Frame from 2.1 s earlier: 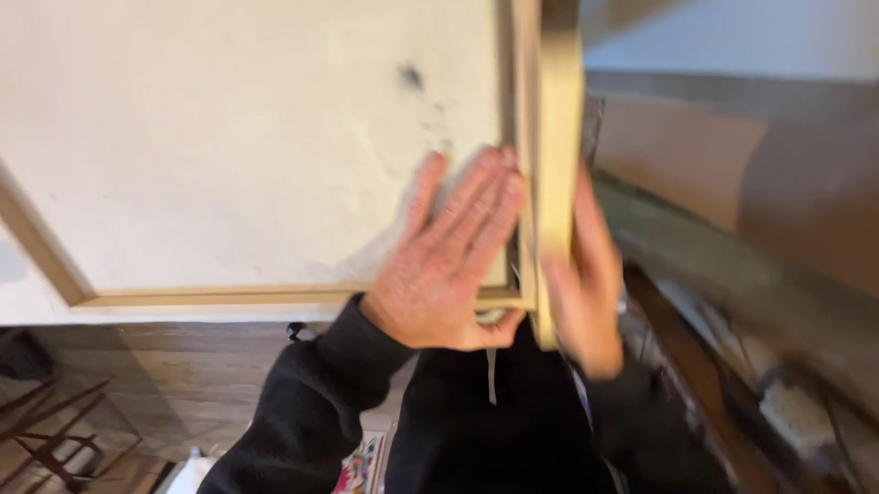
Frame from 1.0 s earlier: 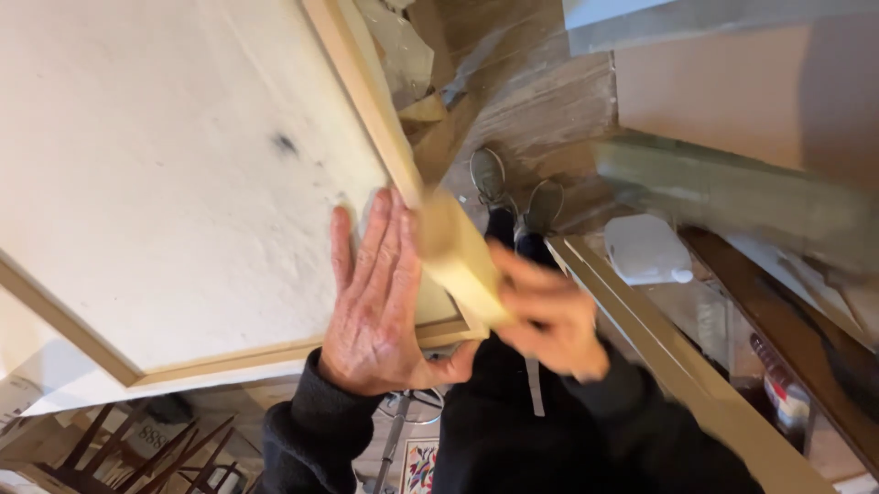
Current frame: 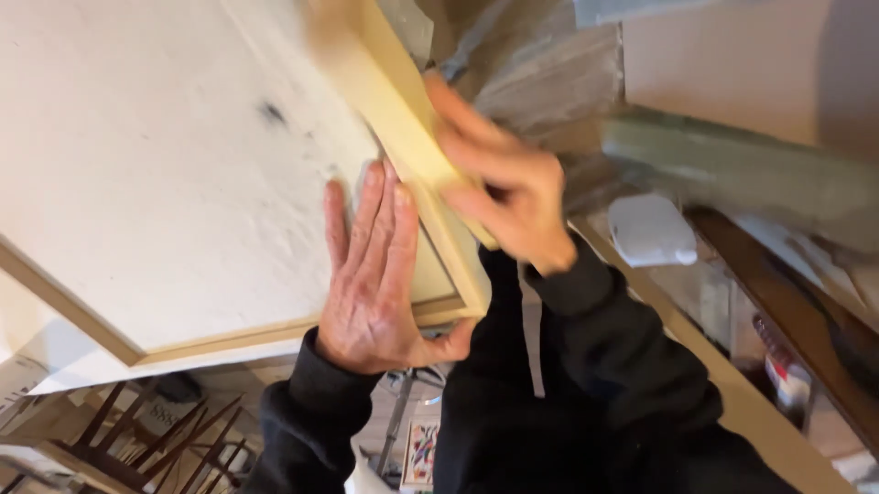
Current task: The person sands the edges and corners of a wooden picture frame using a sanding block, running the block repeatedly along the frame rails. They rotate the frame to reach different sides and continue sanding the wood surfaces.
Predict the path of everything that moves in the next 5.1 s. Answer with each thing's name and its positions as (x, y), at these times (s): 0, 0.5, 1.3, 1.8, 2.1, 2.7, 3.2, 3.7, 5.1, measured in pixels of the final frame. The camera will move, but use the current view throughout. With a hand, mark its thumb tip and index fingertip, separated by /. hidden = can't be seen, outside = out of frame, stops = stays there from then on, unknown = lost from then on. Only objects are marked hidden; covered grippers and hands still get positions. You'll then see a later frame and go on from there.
wooden picture frame: (199, 165) (201, 165) (192, 186) (158, 173) (104, 175) (78, 132) (78, 132) (78, 132) hidden
sanding block: (398, 121) (404, 126) (404, 103) (400, 112) (413, 148) (606, 196) (617, 206) (620, 203) (642, 255)
left hand: (482, 325)/(405, 198) (483, 325)/(396, 194) (477, 320)/(395, 193) (479, 329)/(400, 208) (478, 341)/(406, 223) (408, 251)/(409, 115) outside (485, 382)/(472, 262) unknown
right hand: (453, 208)/(437, 160) (454, 211)/(446, 154) (442, 191)/(436, 134) (441, 178)/(435, 115) (443, 201)/(434, 152) (608, 230)/(626, 181) (614, 240)/(631, 192) (625, 241)/(643, 188) (648, 294)/(660, 229)

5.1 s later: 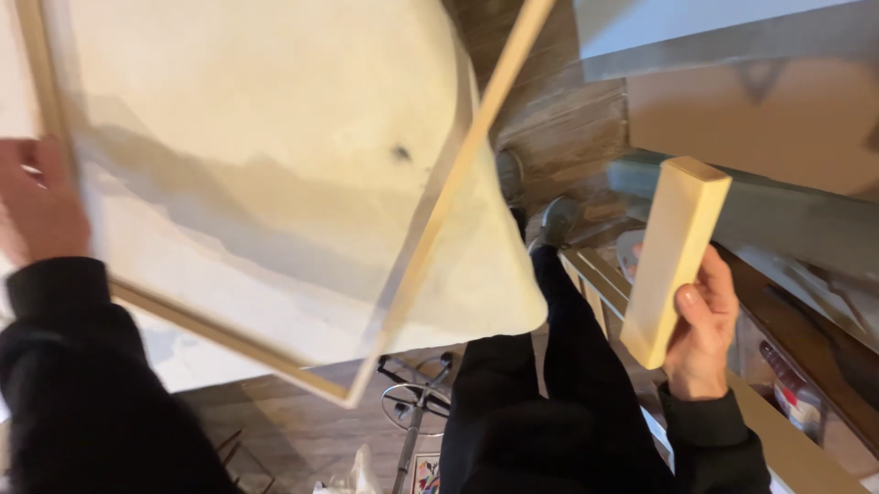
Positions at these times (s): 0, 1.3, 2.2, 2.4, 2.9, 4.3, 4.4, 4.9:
wooden picture frame: hidden (334, 161) (344, 242) (342, 244) (343, 242) (349, 237) (339, 234) (343, 240)
sanding block: (676, 261) (635, 272) (577, 203) (574, 248) (573, 275) (576, 217) (576, 294) (572, 205)
right hand: (686, 293)/(689, 238) (656, 303)/(657, 251) (571, 213)/(604, 126) (569, 279)/(592, 192) (560, 283)/(577, 188) (578, 255)/(602, 168) (578, 301)/(589, 220) (571, 241)/(600, 161)

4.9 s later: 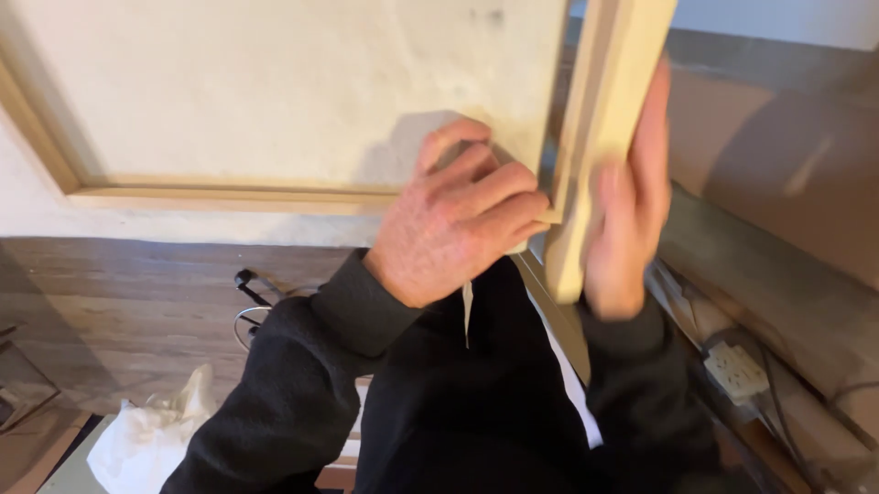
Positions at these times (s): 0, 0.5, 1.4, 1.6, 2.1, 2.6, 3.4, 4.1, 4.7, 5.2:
wooden picture frame: (295, 89) (296, 82) (290, 89) (301, 87) (290, 82) (297, 82) (302, 56) (334, 23) outside outside
sanding block: (608, 134) (612, 132) (578, 255) (615, 124) (575, 238) (599, 201) (606, 158) (580, 235) (597, 65) (600, 123)
left hand: (545, 226)/(536, 210) (545, 221)/(536, 207) (539, 220)/(536, 208) (542, 219)/(540, 209) (535, 211)/(531, 200) (544, 219)/(534, 206) (544, 216)/(541, 200) (547, 217)/(549, 196) (546, 216)/(551, 194) (545, 211)/(552, 189)
right hand: (603, 173)/(651, 95) (614, 159)/(658, 76) (586, 248)/(618, 167) (608, 163)/(653, 74) (571, 249)/(612, 168) (584, 232)/(622, 150) (587, 210)/(628, 138) (575, 243)/(609, 168) (600, 141)/(617, 54) (598, 189)/(615, 106)

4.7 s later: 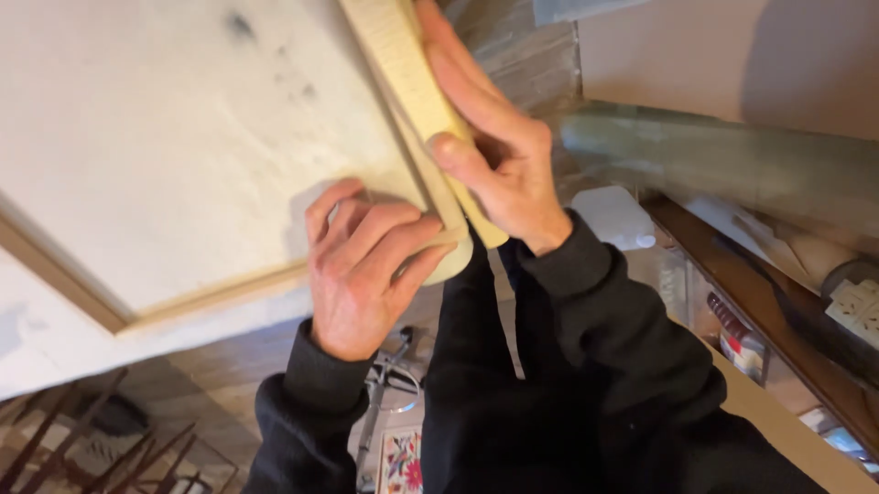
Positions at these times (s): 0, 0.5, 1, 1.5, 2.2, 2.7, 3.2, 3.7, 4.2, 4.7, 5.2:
wooden picture frame: (206, 137) (191, 130) (186, 137) (187, 133) (181, 127) (178, 126) (173, 138) (188, 181) (197, 191) (191, 190) (187, 189)
sanding block: (423, 103) (445, 152) (485, 245) (445, 132) (481, 222) (422, 98) (443, 133) (484, 244) (459, 174) (443, 128) (470, 251)
left hand: (446, 245)/(434, 227) (441, 241)/(431, 223) (441, 242)/(431, 223) (445, 238)/(433, 221) (441, 236)/(431, 217) (442, 234)/(430, 216) (438, 235)/(430, 216) (439, 226)/(426, 222) (431, 211)/(414, 217) (439, 220)/(418, 214) (433, 221)/(417, 213)
right hand: (451, 168)/(446, 81) (464, 212)/(457, 130) (488, 260)/(482, 190) (470, 205)/(463, 130) (486, 248)/(477, 182) (453, 177)/(450, 108) (466, 205)/(461, 120) (471, 237)/(493, 150) (450, 207)/(476, 106) (435, 172)/(474, 69) (460, 256)/(481, 167)

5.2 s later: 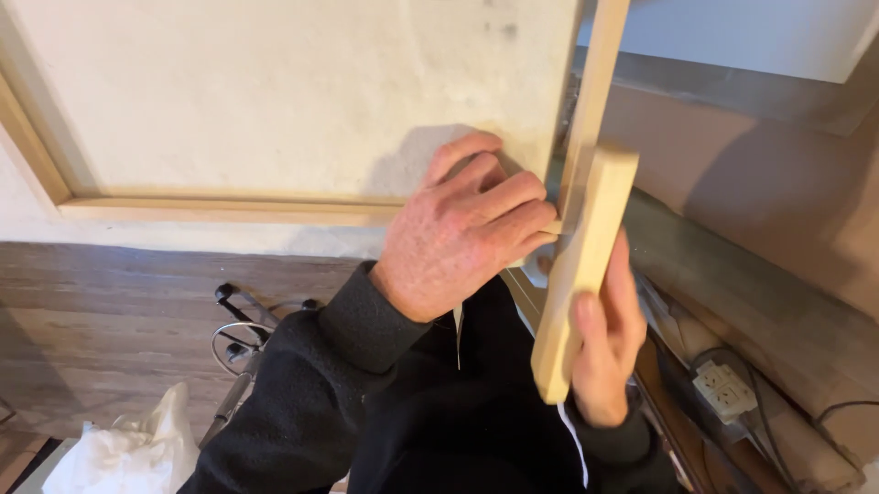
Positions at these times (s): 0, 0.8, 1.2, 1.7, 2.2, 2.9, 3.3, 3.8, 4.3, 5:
wooden picture frame: (299, 96) (297, 103) (319, 98) (316, 60) (309, 42) (304, 68) (296, 71) (296, 92) (290, 94) (361, 37)
sanding block: (585, 272) (600, 212) (621, 129) (611, 104) (634, 50) (583, 258) (616, 110) (605, 122) (598, 192) (568, 344)
left hand: (549, 231)/(543, 218) (543, 237)/(532, 227) (546, 236)/(540, 228) (550, 245)/(553, 227) (545, 252)/(550, 234) (535, 237)/(539, 220) (537, 243)/(536, 228) (534, 246)/(529, 234) (534, 247)/(530, 231) (532, 256)/(540, 234)
right hand: (587, 274)/(616, 198) (597, 213)/(636, 137) (655, 108)/(686, 61) (641, 55)/(652, 14) (656, 13)/outside (575, 262)/(615, 195) (585, 170)/(635, 100) (599, 116)/(639, 33) (588, 208)/(629, 139) (560, 369)/(576, 327)

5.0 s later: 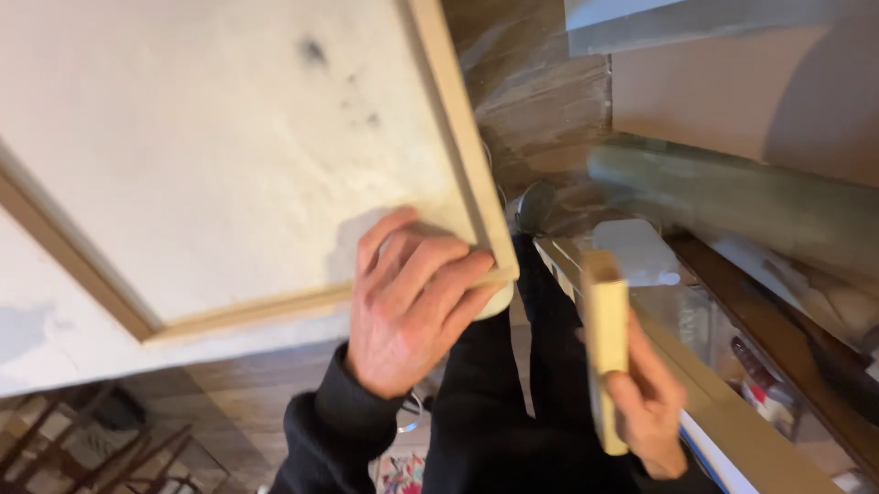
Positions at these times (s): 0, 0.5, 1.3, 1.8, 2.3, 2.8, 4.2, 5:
wooden picture frame: (240, 148) (137, 146) (197, 160) (267, 201) (260, 207) (254, 211) (272, 178) (290, 146)
sanding block: (606, 350) (620, 335) (589, 274) (553, 208) (586, 208) (604, 177) (546, 198) (511, 185)
left hand: (489, 285)/(483, 264) (502, 434)/(467, 436) (504, 298)/(502, 288) (515, 290)/(509, 268) (499, 276)/(492, 260) (496, 277)/(485, 262) (501, 281)/(501, 257) (504, 276)/(505, 257)
right hand: (601, 381)/(612, 329) (624, 344)/(644, 291) (593, 307)/(608, 221) (554, 262)/(577, 190) (564, 276)/(604, 189) (577, 271)/(614, 187) (549, 268)/(544, 196) (543, 264)/(541, 205)

